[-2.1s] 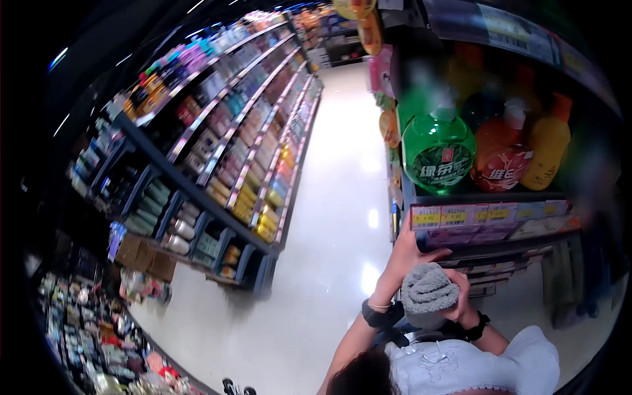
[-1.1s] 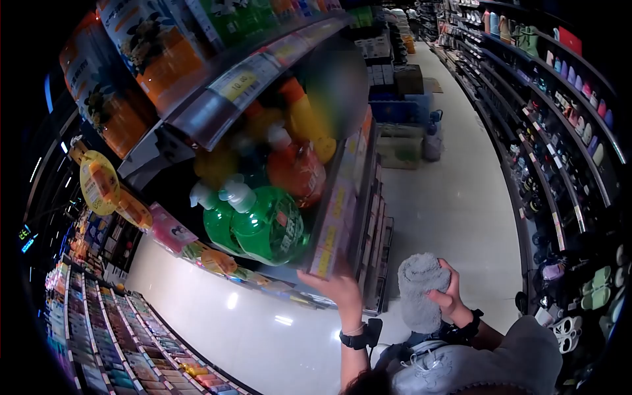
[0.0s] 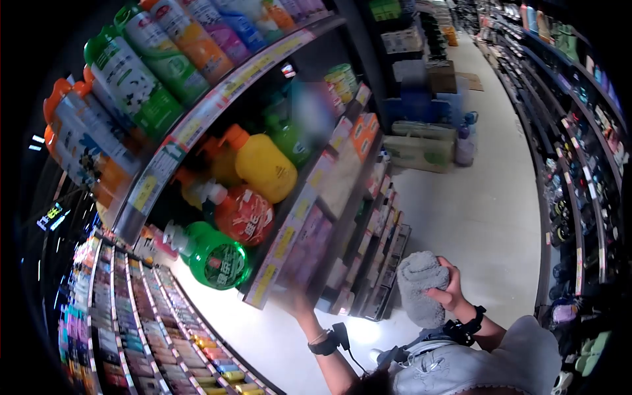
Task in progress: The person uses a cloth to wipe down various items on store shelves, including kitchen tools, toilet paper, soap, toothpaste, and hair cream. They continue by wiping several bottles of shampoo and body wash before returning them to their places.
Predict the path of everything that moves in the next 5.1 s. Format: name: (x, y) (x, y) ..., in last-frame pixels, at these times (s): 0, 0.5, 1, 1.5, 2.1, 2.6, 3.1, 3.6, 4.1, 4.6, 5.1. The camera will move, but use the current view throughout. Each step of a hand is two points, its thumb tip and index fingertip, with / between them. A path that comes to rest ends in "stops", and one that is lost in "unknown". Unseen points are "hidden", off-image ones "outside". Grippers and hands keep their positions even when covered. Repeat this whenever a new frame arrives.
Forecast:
gray cloth: (422, 286) (401, 293) (382, 324) (359, 308) (366, 319) (412, 318) (404, 310) (402, 294) (398, 328) (401, 303) (416, 277)
purple soap box: hidden hidden hidden (303, 333) (334, 332) (376, 324) (390, 336) (387, 339) (391, 306) (381, 313) (381, 303)
left hand: (296, 267)/(263, 268) (291, 273)/(271, 271) (295, 286)/(267, 280) (283, 341)/(286, 331) (316, 336)/(318, 332) (391, 326)/(364, 324) (404, 339)/(379, 331) (404, 347)/(365, 344) (367, 318)/(384, 307) (363, 318)/(377, 306) (378, 307)/(366, 310)
right hand: (428, 291)/(423, 264) (408, 295)/(405, 268) (388, 329)/(393, 297) (357, 308)/(366, 283) (367, 329)/(358, 306) (420, 324)/(414, 302) (408, 320)/(397, 301) (409, 308)/(399, 288) (407, 330)/(394, 319) (409, 311)/(398, 298) (415, 290)/(413, 265)

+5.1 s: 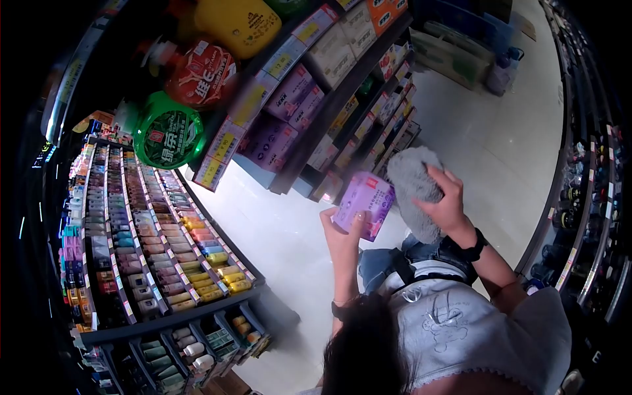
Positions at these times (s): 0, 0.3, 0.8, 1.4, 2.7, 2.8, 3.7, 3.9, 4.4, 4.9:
gray cloth: (416, 186) (411, 207) (442, 182) (466, 184) (423, 200) (402, 204) (237, 269) (214, 278) (183, 248) (158, 234)
purple soap box: (364, 205) (368, 202) (409, 208) (275, 195) hidden hidden (240, 170) (240, 170) hidden hidden
left hand: (359, 210)/(345, 209) (375, 208)/(347, 198) (409, 226)/(402, 194) (283, 203)/(251, 199) (254, 150)/(236, 145) (255, 158)/(232, 149) (319, 316)/(322, 317) (290, 310)/(290, 307) (248, 307)/(248, 304) (192, 284)/(192, 282)
right hand: (411, 202)/(416, 169) (414, 222)/(414, 192) (441, 205)/(442, 177) (468, 203)/(467, 177) (428, 219)/(420, 196) (410, 221)/(399, 199) (247, 275)/(231, 267) (223, 282)/(209, 277) (188, 251)/(181, 248) (162, 237)/(155, 233)

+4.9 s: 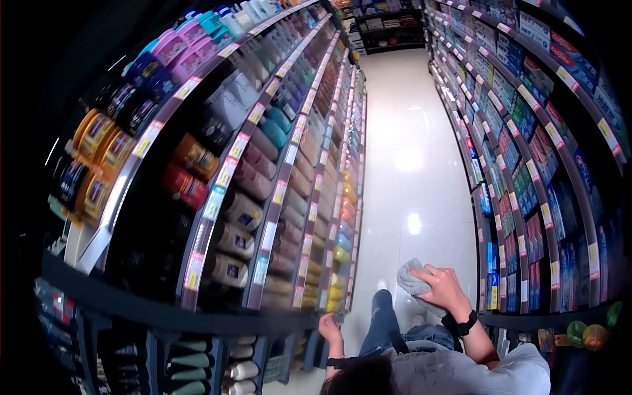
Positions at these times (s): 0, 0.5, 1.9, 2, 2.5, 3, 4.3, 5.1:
gray cloth: (415, 279) (396, 167) (390, 58) (391, 57) (373, 48) (365, 41) (326, 43) (354, 45)
clear purple body wash bottle: hidden hidden (311, 55) (311, 55) (312, 50) (312, 53) (321, 42) (362, 39)
left hand: (328, 316)/(332, 313) (334, 233)/(337, 233) (313, 49)/(307, 49) (315, 47)/(309, 47) (313, 40)/(310, 45) (311, 43)/(311, 46) (319, 32)/(319, 33) (358, 30)/(359, 30)
right hand: (417, 293)/(413, 273) (396, 177)/(395, 160) (390, 61)/(390, 54) (391, 59)/(392, 53) (373, 50)/(372, 46) (367, 42)/(363, 40) (331, 43)/(323, 43) (349, 45)/(354, 50)

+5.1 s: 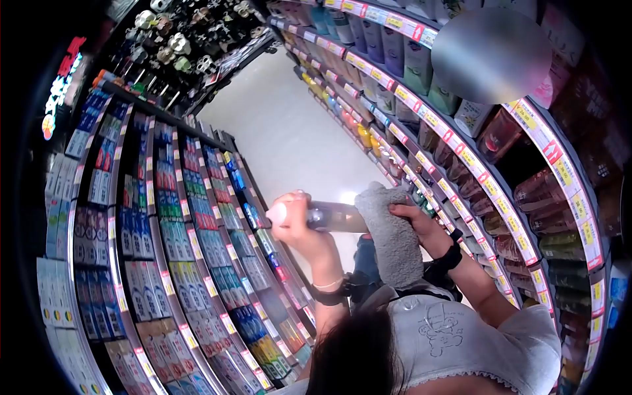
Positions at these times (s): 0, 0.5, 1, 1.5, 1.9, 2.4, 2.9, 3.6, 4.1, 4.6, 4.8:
gray cloth: (390, 232) (369, 259) (307, 203) (284, 210) (273, 266) (283, 280) (338, 234) (495, 229) (525, 250) (525, 253) (521, 254)
clear purple body wash bottle: (328, 216) (300, 246) (317, 257) (301, 256) (272, 237) (271, 248) (308, 253) (449, 192) (498, 183) (511, 185) hidden
left hand: (297, 196)/(293, 195) (254, 240)/(285, 215) (285, 231)/(314, 225) (268, 227)/(297, 221) (249, 230)/(264, 221) (240, 233)/(262, 224) (282, 225)/(307, 222) (469, 195)/(460, 177) (523, 177)/(515, 163) (527, 168)/(523, 153) (524, 165)/(521, 151)
right hand: (392, 204)/(372, 206) (350, 230)/(342, 227) (312, 226)/(294, 202) (291, 219)/(267, 207) (291, 271)/(263, 270) (299, 285)/(272, 284) (344, 249)/(329, 230) (489, 245)/(496, 224) (518, 258)/(533, 242) (515, 259)/(533, 247) (510, 261)/(528, 250)

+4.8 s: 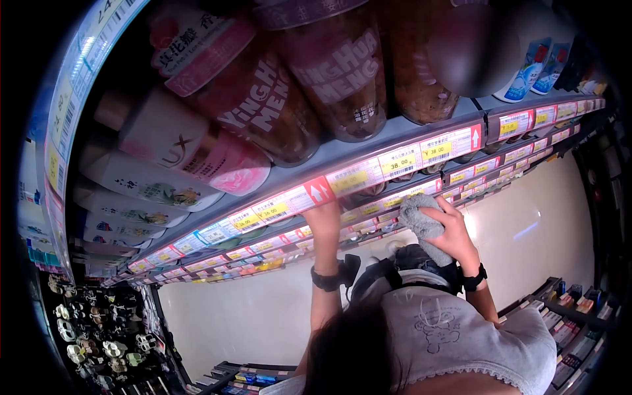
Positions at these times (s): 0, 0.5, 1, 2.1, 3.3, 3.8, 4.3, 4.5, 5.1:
gray cloth: (422, 219) (428, 221) (426, 223) (366, 249) (220, 350) (175, 339) (168, 353) (165, 360) (165, 379)
left hand: (331, 185)/(317, 180) (336, 188)/(322, 179) (326, 175)/(309, 173) (268, 274)/(263, 262) outside outside outside outside outside
right hand: (423, 234)/(421, 210) (428, 237)/(427, 211) (426, 238)/(424, 213) (380, 257)/(359, 245) (226, 350)/(214, 350) (179, 340)/(171, 339) (171, 354)/(166, 353) (168, 361)/(163, 360) (167, 379)/(163, 379)

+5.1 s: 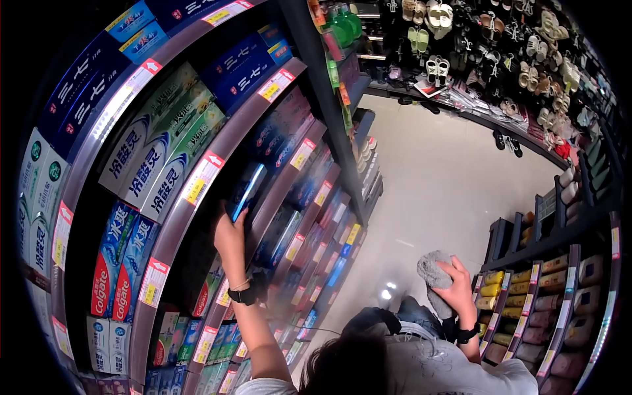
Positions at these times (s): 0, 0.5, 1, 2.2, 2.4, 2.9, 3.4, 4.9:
gray cloth: (436, 274) (438, 246) (421, 275) (419, 258) (422, 254) (430, 239) (444, 235) (409, 293)
blue Crest toothpaste box: (247, 192) (332, 246) (387, 259) (382, 267) (388, 265) (394, 256) (394, 256) (384, 273)
left hand: (244, 211)/(224, 203) (331, 247)/(334, 239) (381, 248)/(396, 249) (382, 264)/(384, 256) (403, 275)/(384, 242) (395, 276)/(384, 237) (392, 276)/(374, 236) (373, 266)/(385, 276)
right hand: (433, 285)/(438, 263) (438, 256)/(442, 235) (423, 292)/(416, 269) (414, 274)/(411, 256) (416, 264)/(417, 244) (425, 254)/(424, 234) (436, 245)/(444, 227) (411, 301)/(399, 288)

